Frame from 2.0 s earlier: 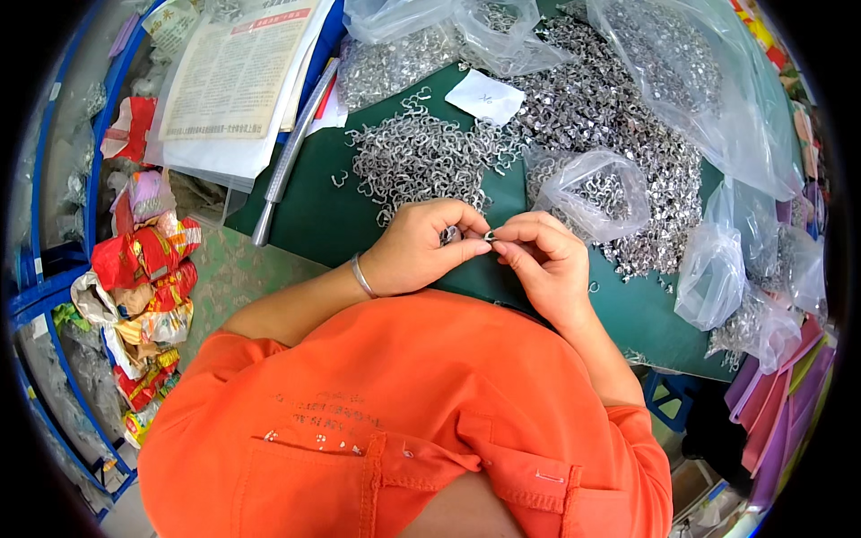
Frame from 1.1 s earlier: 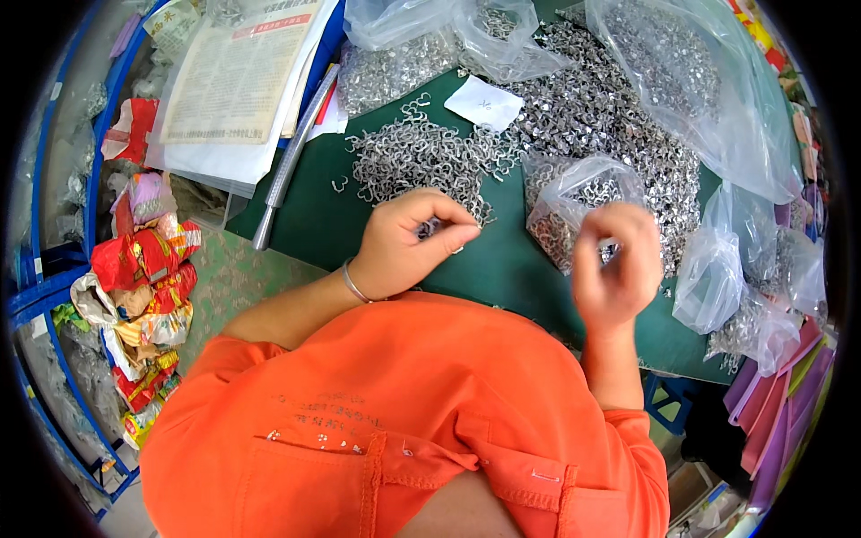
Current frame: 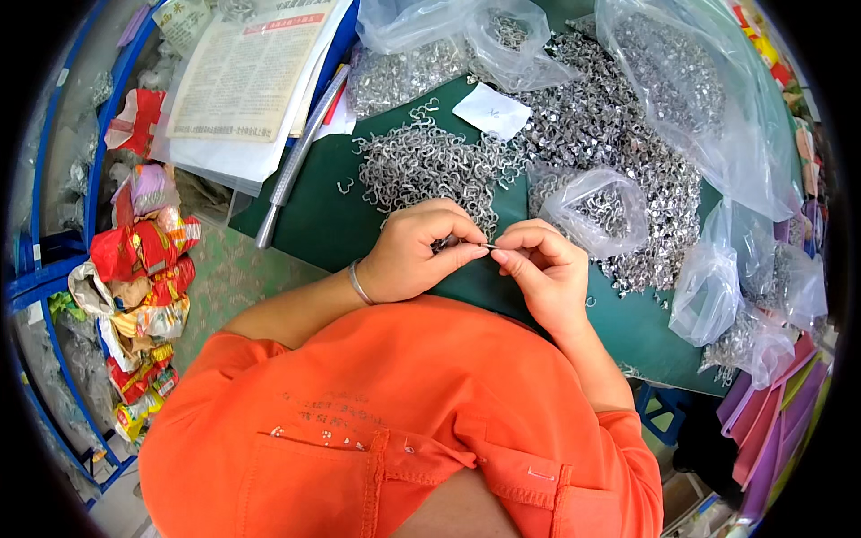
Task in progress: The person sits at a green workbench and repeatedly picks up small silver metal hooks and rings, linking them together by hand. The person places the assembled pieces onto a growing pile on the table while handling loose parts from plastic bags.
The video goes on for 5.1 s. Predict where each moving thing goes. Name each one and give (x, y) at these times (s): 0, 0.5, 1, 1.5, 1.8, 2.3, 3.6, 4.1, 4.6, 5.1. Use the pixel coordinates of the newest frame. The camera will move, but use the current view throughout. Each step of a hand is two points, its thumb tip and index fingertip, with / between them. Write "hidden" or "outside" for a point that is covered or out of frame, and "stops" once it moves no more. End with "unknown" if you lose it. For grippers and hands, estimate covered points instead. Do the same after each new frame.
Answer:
handful of small silver metal parts: (445, 242) (416, 226) (417, 231) (432, 236) (443, 239) (443, 248) (448, 247) (449, 247) (453, 249) (444, 251)
small silver metal hook: hidden hidden hidden (498, 231) (494, 247) (495, 251) hidden hidden hidden hidden
left hand: (478, 252)/(477, 241) (455, 234)/(452, 226) (453, 240)/(452, 228) (463, 250)/(464, 234) (476, 250)/(478, 240) stops
right hand: (496, 255)/(498, 246) (603, 222)/(608, 213) (488, 240)/(492, 227) (508, 240)/(510, 234) (495, 250)/(501, 231) (495, 256)/(501, 242) (503, 257)/(496, 244) (504, 261)/(497, 249) (497, 256)/(508, 239) (511, 260)/(519, 253)

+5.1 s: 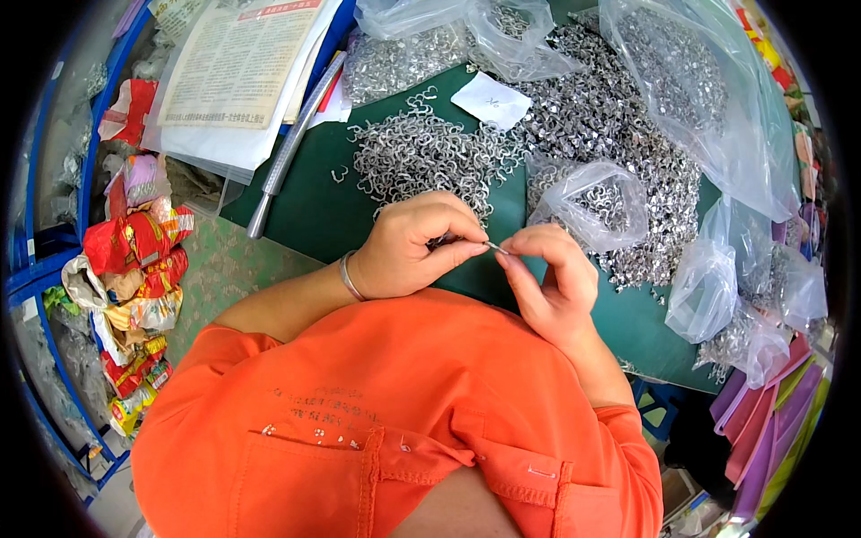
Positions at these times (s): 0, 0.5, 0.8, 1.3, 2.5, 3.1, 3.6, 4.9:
handful of small silver metal parts: (440, 242) (417, 216) (390, 209) (405, 213) (414, 217) (413, 220) (426, 225) (439, 229)
left hand: (478, 244)/(476, 237) (453, 218)/(451, 209) (433, 206)/(427, 197) (440, 215)/(439, 204) (449, 220)/(448, 213) (451, 223)/(449, 215) (458, 229)/(458, 221) (474, 242)/(475, 226)
right hand: (508, 252)/(517, 244) (485, 238)/(481, 214) (487, 200)/(485, 184) (467, 232)/(468, 224) (573, 210)/(575, 195) (502, 229)/(497, 216) (493, 230)/(496, 217) (494, 252)/(494, 242)

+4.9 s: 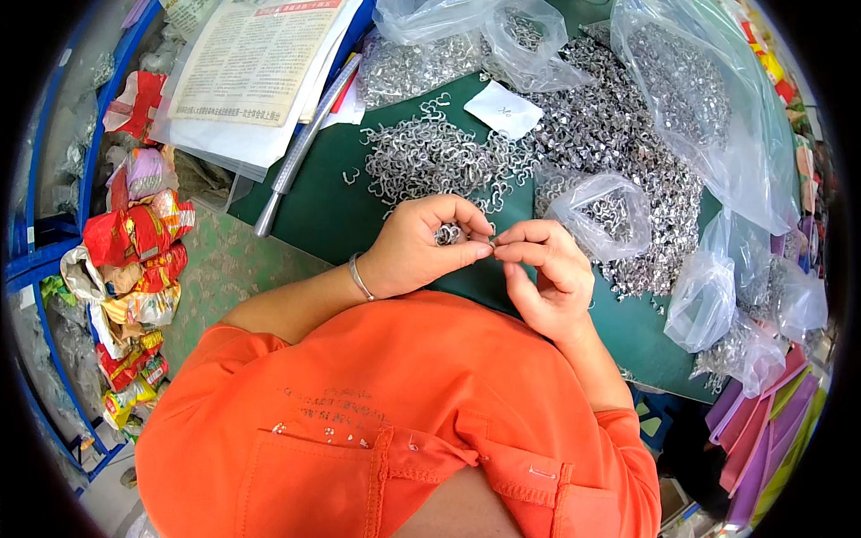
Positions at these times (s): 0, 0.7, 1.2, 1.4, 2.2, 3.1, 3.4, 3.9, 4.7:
handful of small silver metal parts: (449, 234) (448, 243) (441, 229) (438, 227) (427, 219) (437, 227) (435, 225) (438, 228) (431, 219)
left hand: (483, 249)/(485, 233) (486, 250)/(482, 238) (438, 206)/(447, 206) (451, 217)/(454, 211) (421, 201)/(430, 202) (471, 236)/(474, 223) (469, 228)/(475, 216) (471, 238)/(475, 223) (459, 228)/(461, 217)
right hand: (503, 259)/(504, 249) (505, 254)/(515, 250) (495, 238)/(498, 222) (493, 239)/(498, 223) (501, 225)/(506, 209) (506, 241)/(501, 222) (507, 236)/(512, 216) (494, 241)/(494, 218) (503, 246)/(495, 225)

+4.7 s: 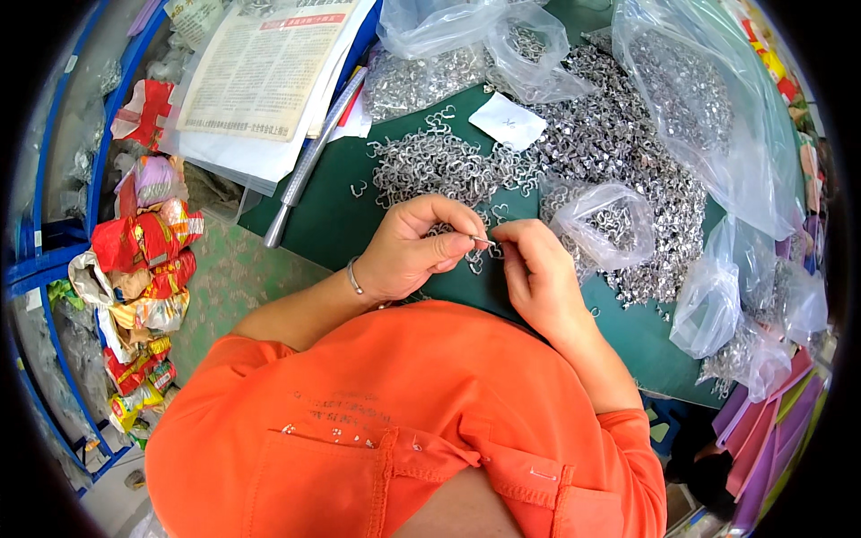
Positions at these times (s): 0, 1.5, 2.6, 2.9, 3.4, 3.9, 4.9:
handful of small silver metal parts: (437, 231) (455, 242) (442, 239) (453, 248) (455, 252) (437, 233) (439, 233)
small silver metal hook: (483, 241) (506, 251) (506, 246) (502, 260) hidden hidden hidden
left hand: (464, 240)/(466, 230) (490, 255)/(494, 242) (480, 250)/(483, 235) (488, 259)/(491, 249) (489, 262)/(489, 254) (475, 241)/(474, 235) (475, 240)/(474, 233)
right hand: (509, 256)/(500, 236) (517, 254)/(513, 244) (511, 255)/(517, 240) (505, 267)/(518, 248) (537, 263)/(544, 260) (511, 262)/(503, 242) (503, 247)/(493, 225)

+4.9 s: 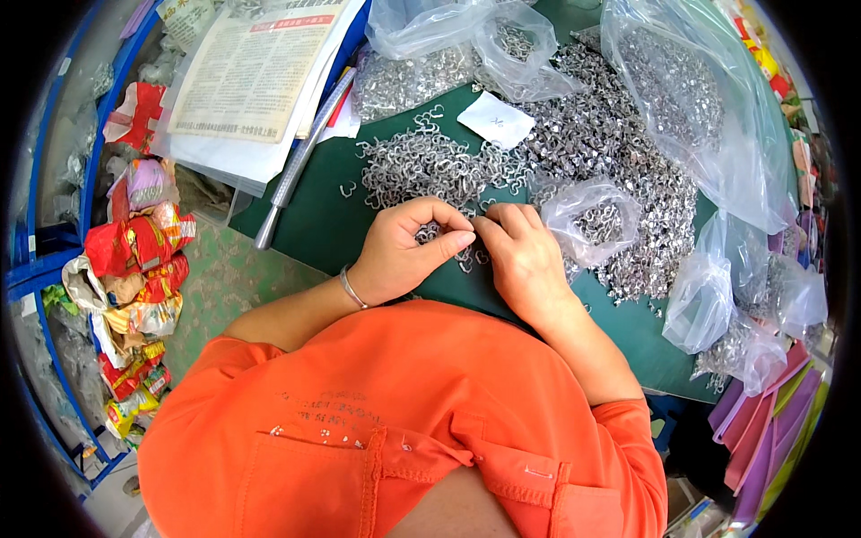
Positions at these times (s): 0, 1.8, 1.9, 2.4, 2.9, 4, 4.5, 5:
handful of small silver metal parts: (428, 233) (458, 257) (458, 258) (433, 254) (424, 247) (445, 256) (441, 251) (420, 228)
small silver metal hook: hidden hidden hidden (500, 262) (482, 256) (492, 261) (493, 259) hidden
left hand: (464, 238)/(463, 232) (482, 253)/(482, 245) (482, 253)/(482, 246) (477, 256)/(470, 248) (465, 251)/(460, 245) (478, 263)/(475, 254) (476, 263)/(475, 254) (460, 230)/(458, 225)
right hand: (493, 245)/(482, 224) (500, 260)/(506, 250) (499, 261)/(506, 251) (596, 240)/(603, 233) (505, 265)/(497, 256) (498, 266)/(510, 264) (510, 267)/(524, 261) (526, 261)/(519, 250)

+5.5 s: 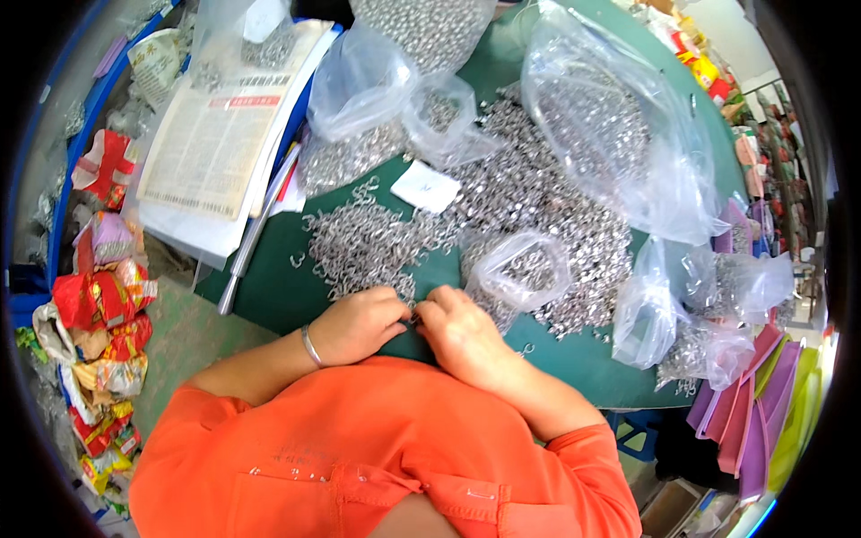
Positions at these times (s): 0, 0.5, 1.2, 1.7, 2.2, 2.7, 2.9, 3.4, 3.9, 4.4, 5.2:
left hand: (403, 327)/(405, 317) (413, 312)/(413, 305) (392, 310)/(393, 304) (408, 307)/(411, 299) (413, 308)/(411, 301) (418, 315)/(415, 309) (413, 310)/(409, 304) (403, 302)/(400, 296) (416, 311)/(414, 302) (417, 314)/(414, 308) unknown
right hand: (435, 330)/(429, 319) (626, 148)/(625, 129) (428, 343)/(411, 328) (443, 309)/(443, 294) (431, 314)/(442, 291) (435, 315)/(445, 301) (480, 303)/(481, 298) (442, 305)/(431, 291) (435, 312)/(443, 293) (438, 313)/(445, 302) (458, 308)/(451, 293)

